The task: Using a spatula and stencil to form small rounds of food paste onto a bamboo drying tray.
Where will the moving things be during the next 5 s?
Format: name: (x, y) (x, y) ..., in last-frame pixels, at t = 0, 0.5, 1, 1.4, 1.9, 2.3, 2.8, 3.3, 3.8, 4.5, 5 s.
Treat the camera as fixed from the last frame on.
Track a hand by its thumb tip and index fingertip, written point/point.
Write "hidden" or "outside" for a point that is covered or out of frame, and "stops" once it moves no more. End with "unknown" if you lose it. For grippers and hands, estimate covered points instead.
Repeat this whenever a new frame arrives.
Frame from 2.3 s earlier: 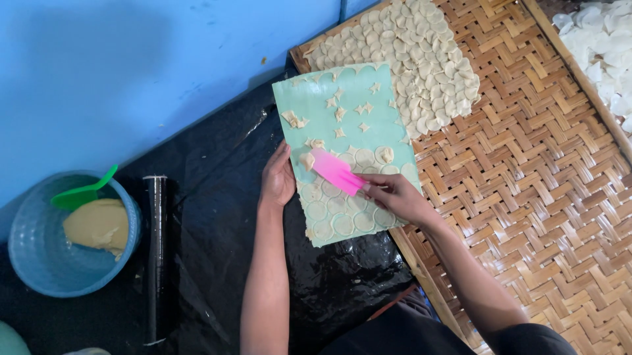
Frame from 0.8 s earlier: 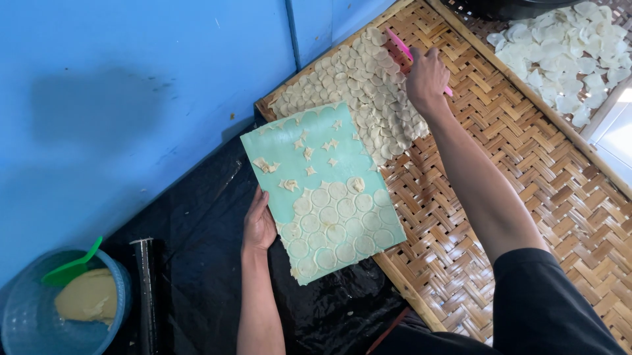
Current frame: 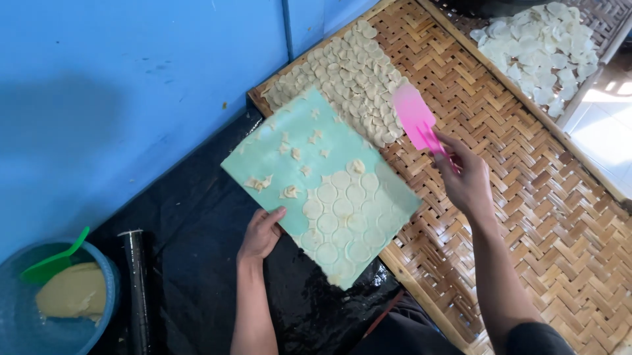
mint green plastic sheet with dough rounds: (320, 185) (316, 153) (300, 157) stops
pink plastic spatula: (423, 128) (422, 162) (364, 190) (362, 194) (359, 197) (367, 209) (346, 188) (344, 189) (316, 194) (360, 191) (359, 189)
left hand: (281, 208)/(291, 204) (318, 205)/(322, 193) (313, 202)/(309, 191) (315, 202)/(309, 191) (316, 202)/(310, 190) (317, 202)/(311, 191) (316, 203)/(310, 191) (316, 204)/(309, 189) (316, 204)/(314, 194) stops
right hand: (437, 155)/(436, 133) (437, 190)/(437, 168) (385, 208)/(380, 190) (382, 211)/(378, 193) (378, 216)/(375, 199) (388, 225)/(383, 208) (366, 208)/(363, 191) (363, 207)/(360, 191) (353, 226)/(337, 198) (382, 210)/(375, 193) (383, 206)/(374, 189)

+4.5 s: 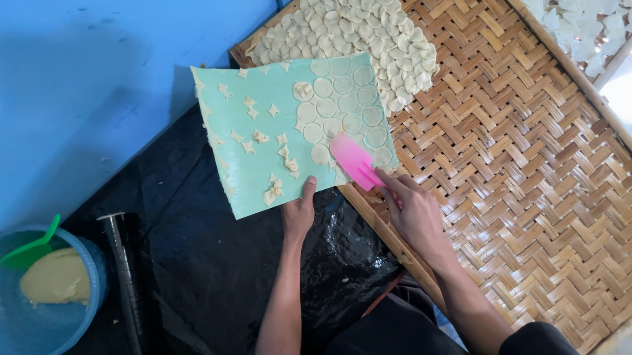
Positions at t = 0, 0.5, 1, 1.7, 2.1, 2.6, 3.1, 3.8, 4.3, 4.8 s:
mint green plastic sheet with dough rounds: (295, 132) (297, 133) (296, 134) (295, 134) (295, 135) (294, 133) (292, 138) (284, 127) stops
pink plastic spatula: (358, 167) (358, 165) (352, 163) (349, 166) (397, 62) outside outside (360, 112) (347, 141) (346, 139)
small dough round: (320, 154) (320, 154) (320, 155) (317, 156) (374, 37) outside outside outside outside hidden
right hand: (382, 188)/(376, 169) (383, 184)/(374, 164) (376, 180)/(368, 162) (379, 181)/(366, 168) (416, 85)/(413, 70) (417, 8)/outside (433, 13)/outside (394, 131)/(385, 114) (379, 160)/(368, 139) (375, 158)/(365, 137)

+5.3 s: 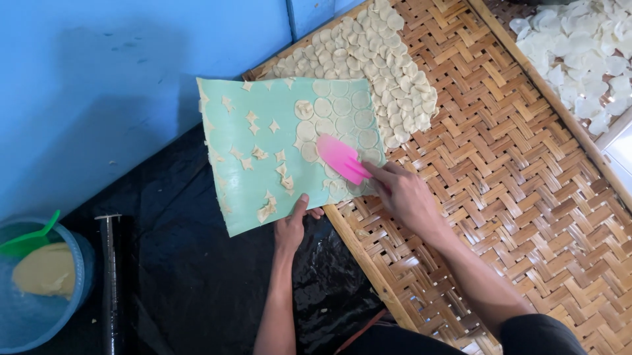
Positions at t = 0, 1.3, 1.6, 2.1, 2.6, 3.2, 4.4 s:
pink plastic spatula: (346, 163) (346, 160) (346, 162) (349, 168) (419, 71) (420, 49) (376, 177)
small dough round: (309, 152) (310, 151) (311, 150) (313, 155) (398, 47) (403, 34) hidden
right hand: (375, 183)/(364, 163) (371, 178)/(362, 160) (369, 178)/(361, 162) (377, 184)/(366, 172) (434, 93)/(435, 80) (429, 66)/(434, 53) (399, 199)/(395, 182)

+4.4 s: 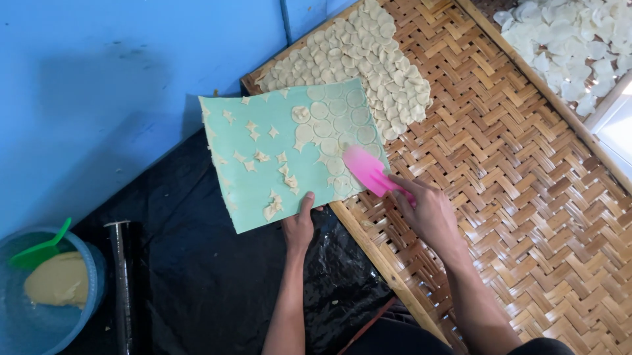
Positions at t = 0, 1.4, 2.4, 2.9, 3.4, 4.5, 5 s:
pink plastic spatula: (371, 174) (370, 181) (381, 170) (359, 199) (366, 188) (416, 54) (426, 49)
small dough round: (335, 166) (338, 168) (350, 150) (326, 191) (333, 175) (399, 38) (400, 35)
right hand: (396, 194)/(390, 177) (391, 197)/(386, 180) (404, 190)/(395, 175) (391, 209)/(378, 200) (393, 203)/(381, 194) (431, 71)/(429, 57) (444, 76)/(440, 54)

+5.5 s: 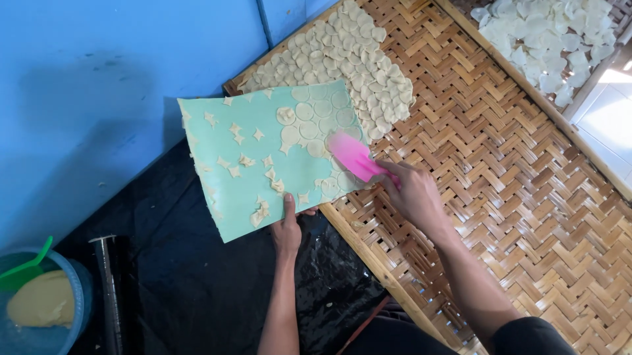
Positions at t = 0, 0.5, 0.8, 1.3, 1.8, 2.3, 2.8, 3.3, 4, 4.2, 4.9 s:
pink plastic spatula: (357, 160) (354, 163) (352, 180) (355, 165) (357, 167) (351, 158) (349, 157) (346, 159) (325, 190) (324, 194) (305, 158)
small dough round: (316, 148) (316, 148) (316, 148) (316, 148) (316, 148) (316, 148) (316, 151) (316, 152) (293, 180) stops
right hand: (383, 177)/(378, 160) (376, 180)/(371, 163) (379, 192)/(372, 178) (374, 179)/(371, 165) (377, 183)/(375, 170) (373, 172)/(369, 158) (373, 170)/(367, 155) (371, 171)/(365, 156) (350, 204)/(343, 193) (351, 207)/(344, 195) (318, 180)/(331, 177)

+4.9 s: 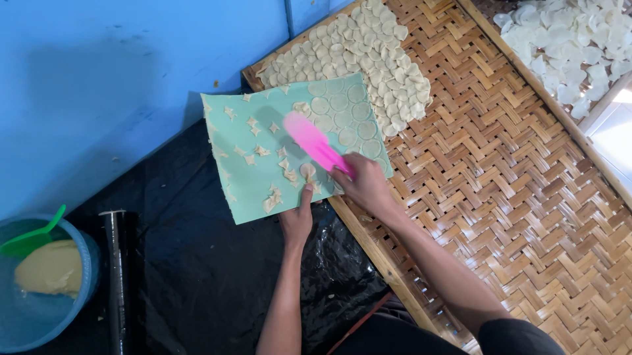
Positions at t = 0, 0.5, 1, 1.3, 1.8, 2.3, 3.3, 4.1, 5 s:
pink plastic spatula: (320, 148) (289, 155) (291, 156) (294, 156) (301, 142) (308, 123) (296, 144) (398, 84) (414, 52)
small dough round: (307, 172) (311, 177) (311, 178) (313, 179) (317, 172) (319, 159) (314, 174) hidden hidden
right hand: (331, 171)/(344, 169) (310, 171)/(314, 159) (311, 176)/(315, 164) (316, 178)/(316, 165) (319, 163)/(323, 158) (322, 149)/(323, 143) (311, 175)/(311, 162) (410, 111)/(413, 108) (426, 72)/(432, 60)

